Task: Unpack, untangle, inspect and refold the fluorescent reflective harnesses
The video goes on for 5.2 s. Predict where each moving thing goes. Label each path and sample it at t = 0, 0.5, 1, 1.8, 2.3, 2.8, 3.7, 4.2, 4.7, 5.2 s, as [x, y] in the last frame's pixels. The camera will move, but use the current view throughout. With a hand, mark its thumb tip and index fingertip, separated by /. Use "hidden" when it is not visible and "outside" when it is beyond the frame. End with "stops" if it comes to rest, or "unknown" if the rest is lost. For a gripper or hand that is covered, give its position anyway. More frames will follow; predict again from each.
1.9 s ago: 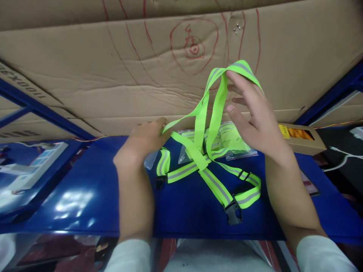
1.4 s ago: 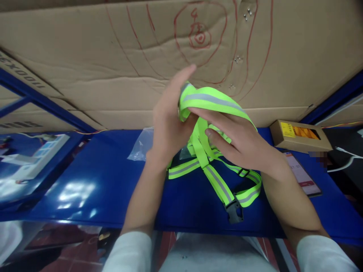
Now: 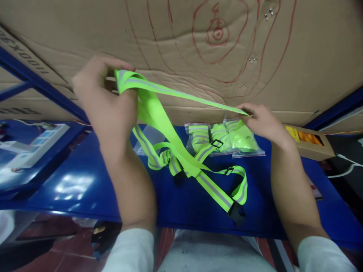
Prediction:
fluorescent green reflective harness with black buckles: [179, 145] [196, 142] [210, 145] [225, 147] [234, 150] [257, 146] [222, 154] [214, 169] [226, 151] [212, 145]
left hand: [127, 89]/[135, 69] [157, 96]/[155, 81] [160, 82]/[172, 94] [211, 26]/[218, 34] [191, 72]/[204, 115] [196, 95]/[197, 103] [195, 110]/[194, 75] [181, 129]/[202, 97] [172, 137]/[177, 128] [148, 94]/[129, 78]
right hand: [236, 115]/[231, 114] [270, 101]/[265, 97] [332, 175]/[292, 146] [232, 111]/[234, 116] [265, 117]/[267, 85] [323, 97]/[308, 80] [244, 118]/[221, 116] [227, 134]/[231, 126] [328, 75]/[313, 76] [281, 120]/[279, 102]

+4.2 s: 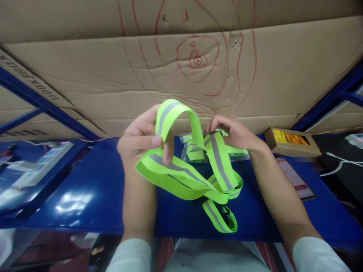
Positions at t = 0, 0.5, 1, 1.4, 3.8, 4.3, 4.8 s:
fluorescent green reflective harness with black buckles: [196, 172] [210, 156] [198, 152] [216, 135] [188, 149] [202, 150] [216, 143]
left hand: [160, 141]/[175, 116] [162, 147]/[168, 139] [140, 113]/[124, 102] [172, 139]/[161, 129] [88, 114]/[78, 125] outside/[59, 85] [121, 100]/[77, 62]
right hand: [210, 141]/[214, 134] [279, 90]/[273, 89] [256, 125]/[254, 110] [274, 103]/[276, 102] [273, 115]/[271, 109] [346, 74]/[324, 89] outside/[334, 77]

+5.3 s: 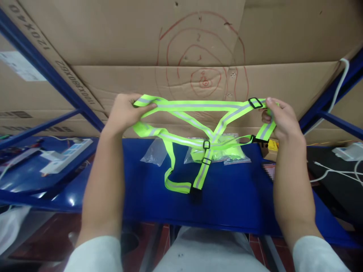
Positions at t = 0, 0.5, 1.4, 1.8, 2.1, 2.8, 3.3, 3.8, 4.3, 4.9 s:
fluorescent green reflective harness with black buckles: [204, 136] [207, 142] [199, 146] [205, 144] [205, 149] [211, 147] [203, 144] [186, 133] [187, 153] [194, 161]
left hand: [157, 106]/[152, 107] [150, 106]/[149, 111] [165, 111]/[161, 119] [168, 115]/[162, 122] [173, 120]/[170, 122] [233, 159]/[233, 155] [206, 102]/[203, 101] [124, 70]/[114, 35] [116, 146]/[115, 139] [156, 162]/[153, 158]
right hand: [263, 98]/[264, 105] [275, 102]/[269, 111] [253, 126]/[252, 128] [260, 117]/[258, 118] [250, 118]/[250, 121] [249, 106]/[250, 113] [216, 124]/[215, 111] [196, 141]/[194, 147] [216, 118]/[218, 125] [206, 129]/[206, 122]

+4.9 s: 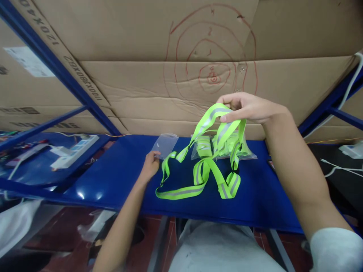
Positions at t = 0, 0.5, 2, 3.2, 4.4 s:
fluorescent green reflective harness with black buckles: [207, 155] [213, 150] [220, 145] [214, 146] [221, 149]
left hand: [163, 158]/[160, 154] [217, 112]/[210, 113] unknown
right hand: [220, 123]/[219, 117] [230, 120]/[225, 109] [277, 93]/[286, 97] [264, 108]/[263, 115] [283, 108]/[284, 111]

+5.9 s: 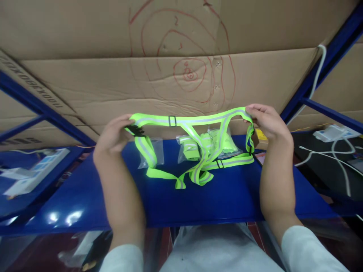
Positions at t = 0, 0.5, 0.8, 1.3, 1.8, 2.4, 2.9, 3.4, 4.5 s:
fluorescent green reflective harness with black buckles: [201, 150] [191, 151] [184, 165] [196, 165] [201, 165] stops
left hand: [139, 122]/[138, 119] [140, 124]/[149, 109] [168, 137]/[177, 119] [183, 141]/[185, 125] [182, 140]/[181, 142] [181, 140]/[187, 145] [181, 141]/[185, 149] [180, 144]/[184, 152] [146, 147]/[158, 153]
right hand: [245, 110]/[243, 113] [228, 116]/[227, 114] [176, 139]/[163, 109] [176, 126]/[173, 127] [177, 123]/[177, 126] [184, 132]/[183, 134] [185, 131]/[184, 133] [190, 124]/[189, 126] [183, 124]/[193, 132]

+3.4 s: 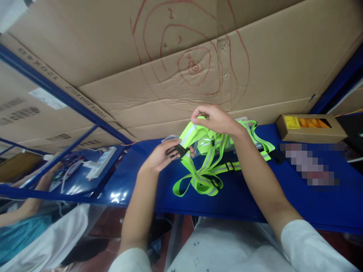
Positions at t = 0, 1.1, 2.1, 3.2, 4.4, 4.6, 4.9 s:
left hand: [184, 141]/[191, 148] [154, 145]/[166, 150] [171, 141]/[185, 139] [168, 146]/[173, 147] [186, 148]/[190, 149] [187, 150]/[190, 150] [188, 151]/[190, 152]
right hand: [193, 120]/[193, 122] [188, 120]/[201, 127] [178, 141]/[180, 140] [190, 122]/[193, 123] [182, 133]/[186, 135] [185, 131]/[187, 134] [186, 131]/[188, 134]

